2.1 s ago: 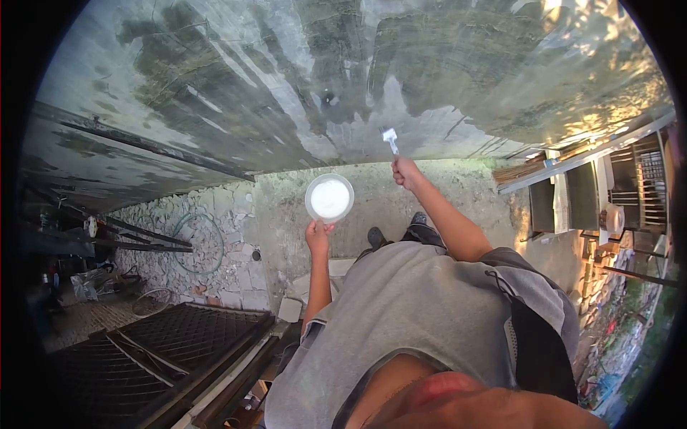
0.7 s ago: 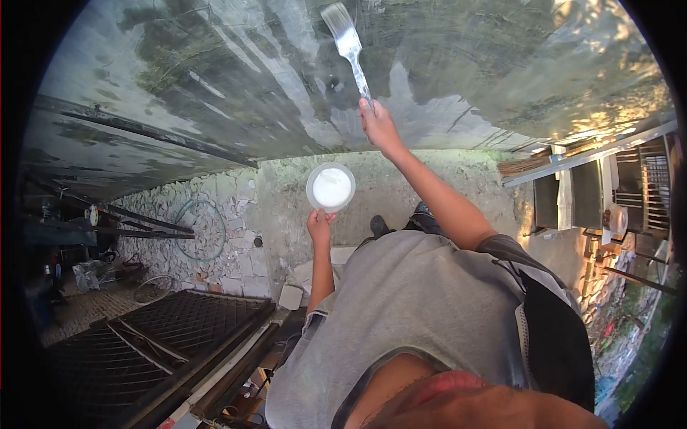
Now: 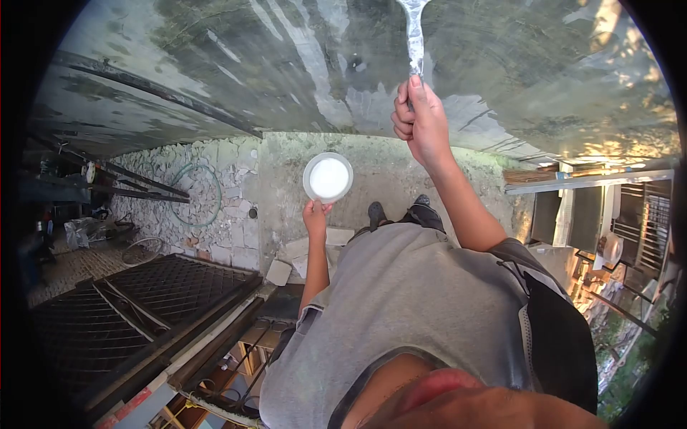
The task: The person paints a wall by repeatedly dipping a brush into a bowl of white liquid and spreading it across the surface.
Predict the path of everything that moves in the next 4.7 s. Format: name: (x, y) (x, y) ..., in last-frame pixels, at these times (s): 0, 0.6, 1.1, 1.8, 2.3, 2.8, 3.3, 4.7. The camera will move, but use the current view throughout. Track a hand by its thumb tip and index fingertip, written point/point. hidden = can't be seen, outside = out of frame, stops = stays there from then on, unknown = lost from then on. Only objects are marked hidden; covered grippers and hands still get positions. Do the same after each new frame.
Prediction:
clear plastic bowl: (327, 178) (321, 189) (332, 171) (353, 150) (363, 145) (355, 148) (340, 152) (332, 167)
paint-stained paintbrush: (413, 13) (383, 115) (339, 93) (388, 160) (410, 157) (405, 143) (450, 74) (435, 106)
left hand: (317, 200)/(323, 199) (312, 211)/(318, 211) (320, 193)/(327, 191) (340, 169)/(346, 170) (348, 163)/(353, 165) (341, 167)/(347, 168) (326, 171)/(332, 172) (320, 189)/(325, 188)
right hand: (420, 79)/(405, 100) (385, 131)/(385, 143) (380, 133)/(381, 150) (419, 174)/(431, 169) (442, 174)/(455, 171) (451, 165)/(459, 171) (448, 115)/(435, 125) (436, 131)/(434, 145)

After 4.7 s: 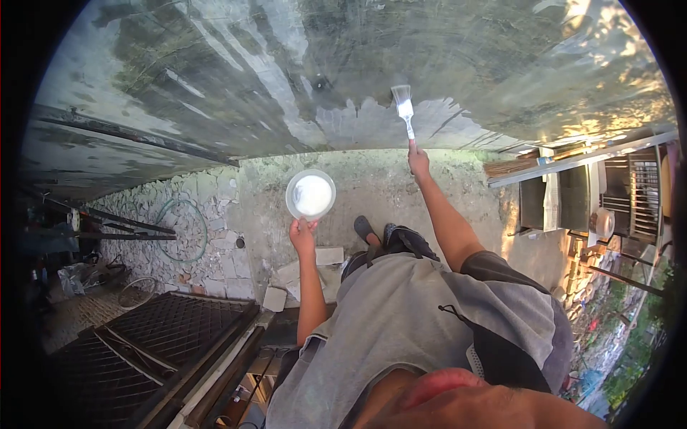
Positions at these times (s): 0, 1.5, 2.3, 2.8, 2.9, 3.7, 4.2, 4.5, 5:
clear plastic bowl: (310, 194) (363, 190) (335, 194) (284, 202) (277, 201) (269, 197) (263, 214) (260, 213) (256, 235)
paint-stained paintbrush: (407, 116) (463, 172) (365, 94) (295, 26) (309, 69) outside (311, 101) (176, 49) (296, 142)
left hand: (301, 218)/(307, 215) (352, 211)/(356, 208) (327, 218)/(332, 216) (279, 225)/(283, 223) (272, 224)/(277, 222) (261, 220)/(266, 218) (257, 236)/(262, 232) (255, 235)/(259, 232) (254, 257)/(257, 253)
right hand: (411, 141)/(411, 155) (472, 198)/(469, 212) (390, 128)/(389, 140) (323, 70)/(317, 82) (329, 103)/(328, 113) (258, 49)/(248, 67) (317, 128)/(312, 137) (195, 84)/(193, 106) (297, 157)/(294, 163)

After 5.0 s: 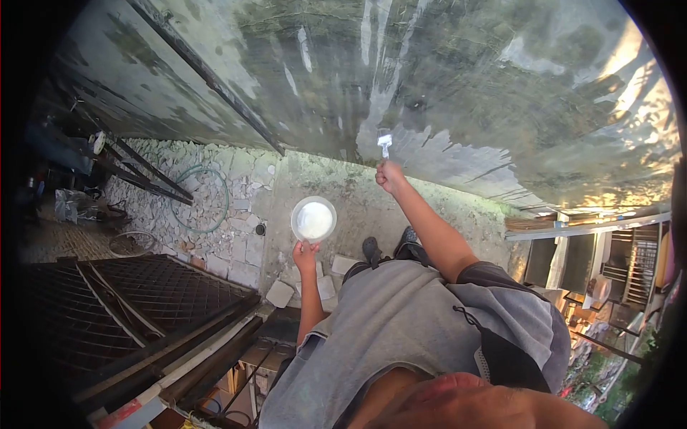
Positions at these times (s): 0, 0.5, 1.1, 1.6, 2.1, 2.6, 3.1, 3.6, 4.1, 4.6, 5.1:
clear plastic bowl: (313, 220) (314, 218) (315, 229) (315, 230) (314, 231) (320, 221) (315, 228) (325, 206) (388, 179) (451, 201) (478, 207)
paint-stained paintbrush: (385, 146) (443, 21) (388, 123) outside (375, 140) (406, 16) (379, 149) (364, 94) (431, 191) (495, 222) (518, 231)
left hand: (305, 240)/(309, 237) (307, 240)/(312, 238) (309, 251)/(313, 250) (309, 251)/(314, 249) (308, 253)/(312, 250) (313, 242)/(318, 241) (307, 250)/(312, 247) (315, 226)/(320, 227) (371, 193)/(374, 197) (437, 205)/(439, 208) (467, 209)/(469, 210)
right hand: (381, 160)/(378, 164) (444, 46)/(423, 50) (383, 133)/(384, 136) (401, 25)/(383, 40) (369, 147)/(369, 153) (403, 50)/(383, 57) (379, 162)/(374, 169) (408, 138)/(399, 150) (455, 210)/(463, 207) (506, 243)/(510, 243) (528, 255)/(523, 262)

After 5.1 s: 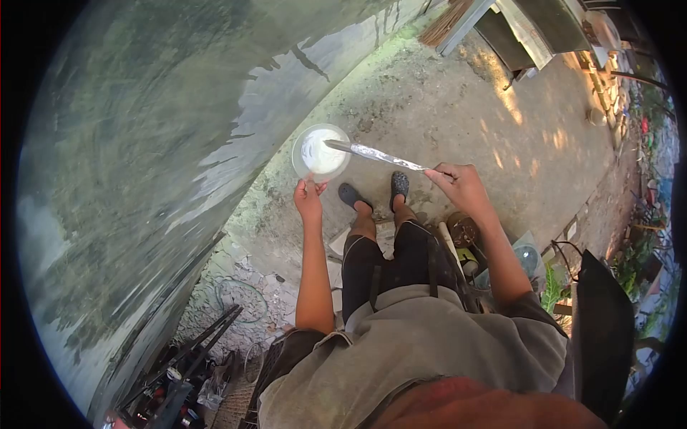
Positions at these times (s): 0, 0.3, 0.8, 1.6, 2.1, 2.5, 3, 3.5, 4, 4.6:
clear plastic bowl: (321, 152) (328, 126) (316, 133) (334, 166) (334, 155) (329, 140) (340, 147) (335, 150) stops
paint-stained paintbrush: (376, 154) (376, 134) (277, 95) (285, 86) (310, 92) (344, 95) (319, 96) (311, 90) (335, 111) (330, 138)
left hand: (310, 178)/(316, 172) (317, 148)/(322, 143) (307, 151)/(313, 148) (323, 186)/(328, 183) (325, 174)/(328, 173) (319, 154)/(323, 154) (329, 158)/(333, 159) (326, 161)/(330, 162) (323, 159)/(328, 159) (320, 160)/(324, 161)
right hand: (430, 174)/(437, 178) (414, 151)/(415, 170) (319, 117)/(319, 134) (328, 118)/(326, 141) (339, 109)/(344, 119) (363, 107)/(362, 117) (349, 109)/(342, 113) (341, 107)/(338, 98) (353, 117)/(351, 110) (327, 139)/(322, 133)

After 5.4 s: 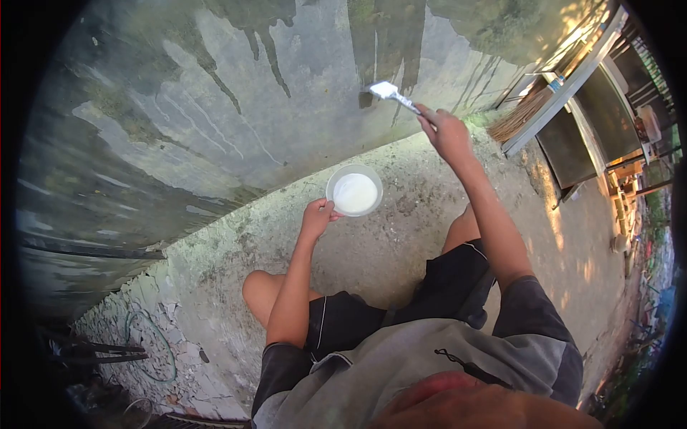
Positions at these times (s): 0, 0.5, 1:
paint-stained paintbrush: (393, 94) (476, 10) (375, 155)
right hand: (423, 120)/(418, 107) outside (395, 170)/(392, 158)

